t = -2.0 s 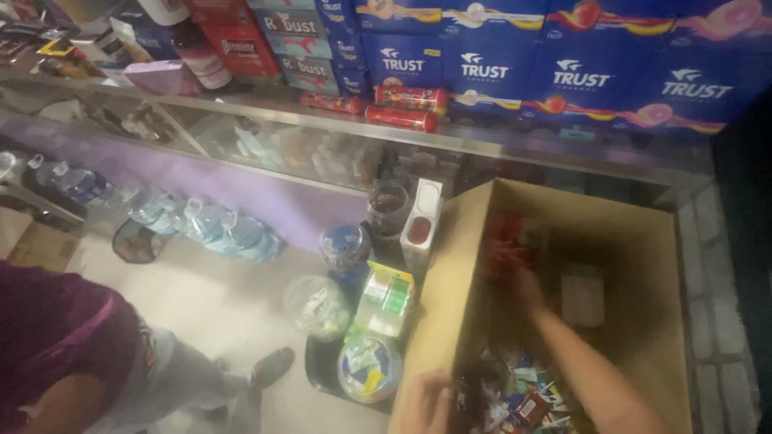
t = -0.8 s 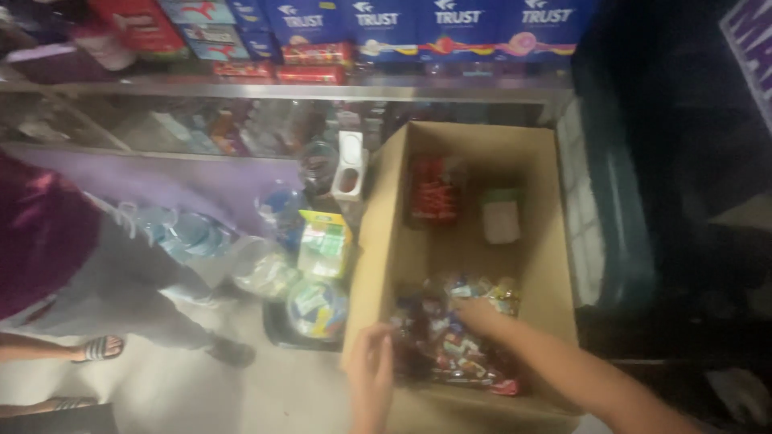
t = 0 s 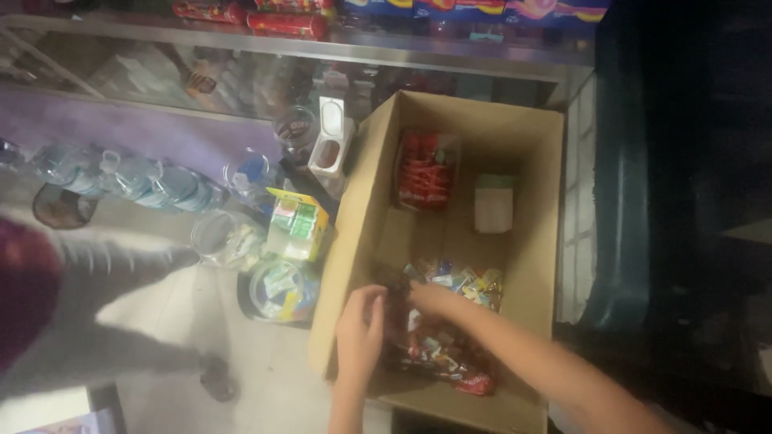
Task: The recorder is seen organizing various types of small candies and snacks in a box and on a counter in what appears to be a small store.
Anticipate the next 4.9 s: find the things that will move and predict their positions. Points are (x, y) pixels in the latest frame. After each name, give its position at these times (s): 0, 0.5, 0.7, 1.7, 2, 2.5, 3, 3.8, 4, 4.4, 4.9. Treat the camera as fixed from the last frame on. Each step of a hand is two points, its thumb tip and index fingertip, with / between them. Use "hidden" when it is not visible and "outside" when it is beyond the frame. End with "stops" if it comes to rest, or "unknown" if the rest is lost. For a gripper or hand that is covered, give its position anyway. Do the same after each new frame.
red and white triangular candy packet: hidden (409, 298) (402, 307) (368, 292) (364, 290) (365, 288) (366, 283) (399, 312) (393, 306) (378, 293) (379, 296)
red and white triangular candy packet: hidden hidden hidden (447, 252) (456, 251) (457, 245) (459, 245) (411, 280) (403, 283) (381, 270) (381, 273)
left hand: (378, 300)/(379, 290) (404, 326)/(395, 289) (405, 327)/(396, 294) (367, 291)/(378, 287) (359, 288)/(375, 284) (358, 285)/(377, 287) (363, 286)/(373, 273) (395, 329)/(405, 305) (392, 322)/(397, 301) (379, 310)/(385, 292) (376, 318)/(383, 296)
right hand: (421, 326)/(415, 310) (404, 307)/(415, 291) (407, 303)/(412, 299) (454, 248)/(446, 255) (463, 238)/(457, 254) (471, 233)/(462, 249) (470, 233)/(461, 252) (409, 262)/(408, 281) (404, 264)/(402, 286) (446, 288)/(447, 285) (454, 300)/(455, 296)

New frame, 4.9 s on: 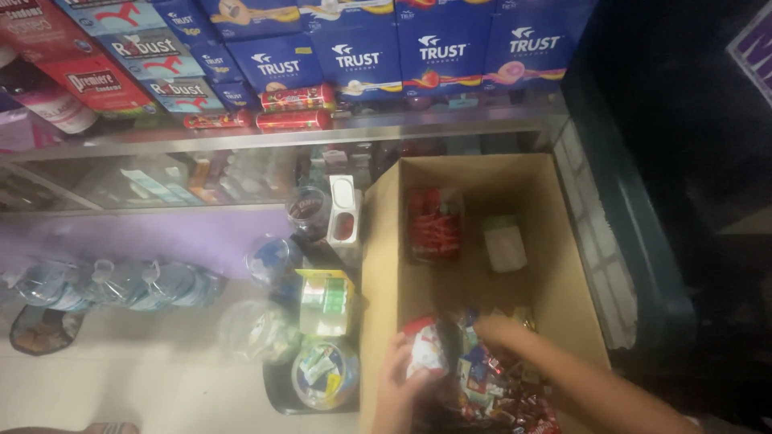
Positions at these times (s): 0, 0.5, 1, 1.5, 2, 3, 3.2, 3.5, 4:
red and white triangular candy packet: (425, 353) (423, 352) (418, 355) (400, 353) (375, 353) (380, 336) (381, 332) (374, 329) (373, 346)
red and white triangular candy packet: (421, 329) (419, 328) (414, 335) (394, 328) (359, 336) (366, 322) (368, 316) (365, 311) (367, 326)
red lollipop with white stick: hidden hidden (446, 318) (425, 297) (399, 272) (376, 244) (379, 241) (388, 230) (355, 228)
left hand: (427, 378)/(428, 353) (425, 374)/(426, 348) (422, 373)/(423, 347) (403, 370)/(396, 335) (380, 360)/(368, 336) (378, 348)/(376, 326) (380, 343)/(377, 320) (372, 340)/(371, 317) (376, 361)/(372, 339)
right hand: (485, 339)/(484, 335) (489, 348)/(488, 343) (455, 327)/(453, 323) (429, 302)/(420, 302) (406, 273)/(393, 266) (377, 246)/(369, 235) (380, 245)/(373, 235) (387, 236)/(381, 225) (364, 227)/(351, 217)

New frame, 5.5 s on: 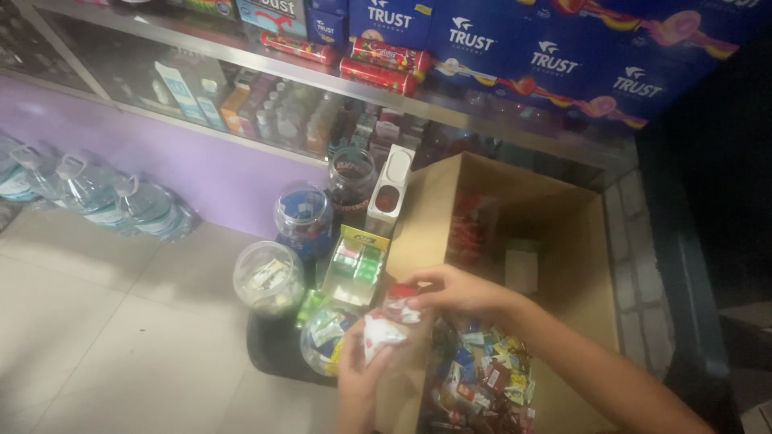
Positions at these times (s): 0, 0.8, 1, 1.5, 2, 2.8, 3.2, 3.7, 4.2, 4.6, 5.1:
red and white triangular candy packet: (382, 334) (306, 354) (321, 355) (343, 354) (290, 378) (416, 346) (458, 294) (451, 289) stops
red and white triangular candy packet: (403, 303) (416, 297) (406, 306) (423, 313) (473, 310) hidden hidden hidden hidden hidden hidden
dark brown candy packet: hidden hidden hidden hidden hidden hidden hidden hidden hidden (459, 361) (516, 329)
left hand: (389, 348)/(377, 318) (301, 371)/(299, 353) (320, 376)/(303, 353) (335, 376)/(329, 353) (279, 385)/(298, 373) (408, 354)/(400, 352) (419, 361)/(418, 340) (426, 364)/(427, 347) (434, 365)/(436, 350) (454, 376)/(445, 346) (506, 341)/(495, 317)
right hand: (412, 307)/(396, 296) (427, 290)/(410, 295) (423, 299)/(416, 312) (434, 309)/(418, 313) (479, 309)/(476, 299) (429, 361)/(409, 329) (461, 310)/(468, 283) (472, 381)/(465, 365) (472, 375)/(467, 365) (461, 381)/(450, 365) (636, 396)/(637, 339)

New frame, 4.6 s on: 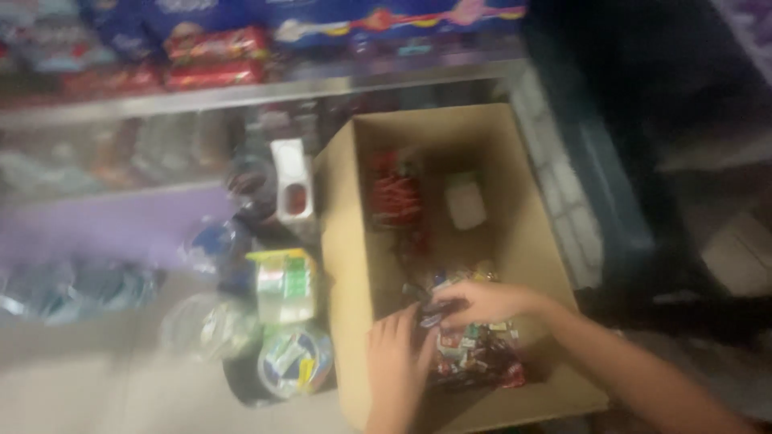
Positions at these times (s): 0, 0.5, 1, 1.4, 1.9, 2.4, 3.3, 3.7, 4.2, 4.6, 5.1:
dark brown candy packet: (434, 312) (471, 264) (490, 261) (416, 282) (390, 307) (391, 309) (388, 307) (359, 316) (362, 324) (356, 341) (352, 351)
small orange ball candy in clear wrapper: hidden hidden hidden hidden hidden hidden hidden hidden hidden (406, 228) (298, 197)
left hand: (430, 331)/(413, 307) (465, 281)/(448, 261) (484, 277)/(472, 254) (411, 295)/(399, 280) (388, 320)/(373, 299) (393, 324)/(377, 303) (388, 320)/(371, 301) (363, 328)/(349, 312) (366, 337)/(350, 320) (359, 353)/(341, 339) (356, 362)/(336, 348)
right hand: (444, 328)/(431, 317) (591, 286)/(581, 229) (620, 277)/(605, 255) (536, 277)/(523, 255) (467, 277)/(460, 261) (474, 284)/(468, 265) (444, 276)/(451, 276) (453, 293)/(451, 282) (449, 299)/(444, 286) (406, 235)/(404, 233) (297, 185)/(302, 191)

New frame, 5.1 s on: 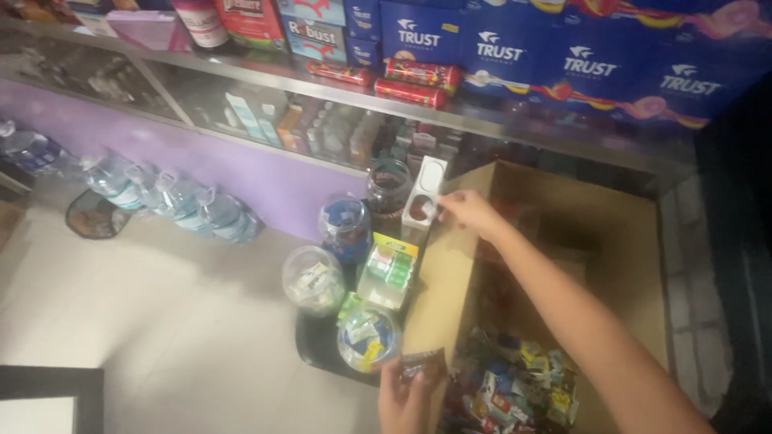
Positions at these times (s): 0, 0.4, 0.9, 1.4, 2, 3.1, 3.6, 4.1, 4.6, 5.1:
dark brown candy packet: (422, 364) (418, 365) (431, 354) (402, 369) (383, 413) (402, 397) (414, 406) hidden hidden hidden
red lollipop with white stick: hidden hidden hidden hidden hidden hidden (453, 361) (413, 360) hidden hidden
green lollipop with white stick: hidden hidden hidden hidden hidden hidden (499, 316) (473, 318) (434, 228) (417, 181)
left hand: (422, 375)/(409, 354) (416, 375)/(399, 357) (428, 367)/(411, 348) (402, 384)/(386, 367) (387, 429)/(371, 416) (400, 409)/(388, 389) (404, 391)/(413, 373) (415, 369)/(422, 364) (400, 367)/(404, 360) (391, 360)/(392, 351)
right hand: (439, 198)/(439, 205) (454, 172)/(441, 192) (487, 224)/(474, 233) (512, 313)/(508, 310) (485, 351)/(490, 339) (474, 376)/(476, 383) (469, 313)/(465, 323) (455, 299)/(434, 311) (415, 240)/(411, 240) (405, 192)/(400, 188)

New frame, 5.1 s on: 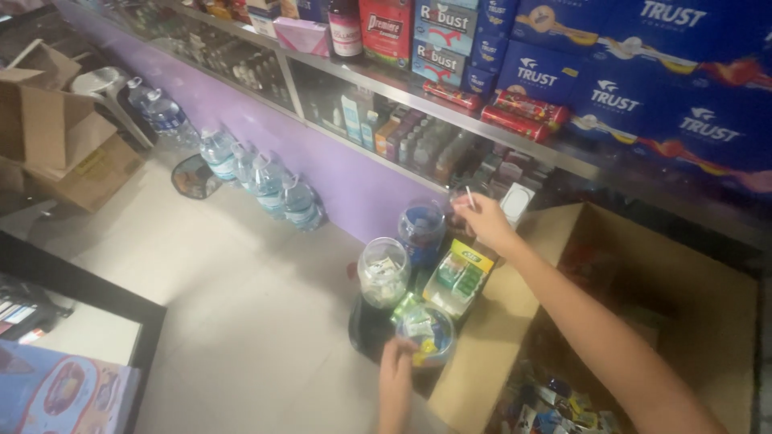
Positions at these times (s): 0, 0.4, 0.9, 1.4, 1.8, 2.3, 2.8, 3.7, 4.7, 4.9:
dark brown candy packet: hidden hidden hidden hidden hidden hidden hidden outside (400, 431) (406, 422)
green lollipop with white stick: (472, 201) (499, 245) (501, 239) hidden hidden hidden hidden hidden hidden hidden
yellow Tic Tac display box: (458, 277) (458, 278) (461, 268) (431, 247) (435, 260) (445, 264) (429, 277) (407, 275) stops
left hand: (410, 355)/(413, 348) (429, 287)/(421, 282) (429, 278)/(428, 272) (408, 268)/(404, 267) (415, 288)/(410, 289) (400, 300)/(397, 296) (379, 372)/(380, 362) outside outside/(375, 412) (395, 430)/(386, 406)
right hand: (458, 208)/(455, 205) (483, 255)/(486, 250) (490, 246)/(488, 241) (481, 248)/(471, 251) (459, 274)/(458, 261) (468, 274)/(463, 258) (445, 276)/(435, 259) (463, 352)/(457, 344) (471, 428)/(469, 416) outside/(432, 426)

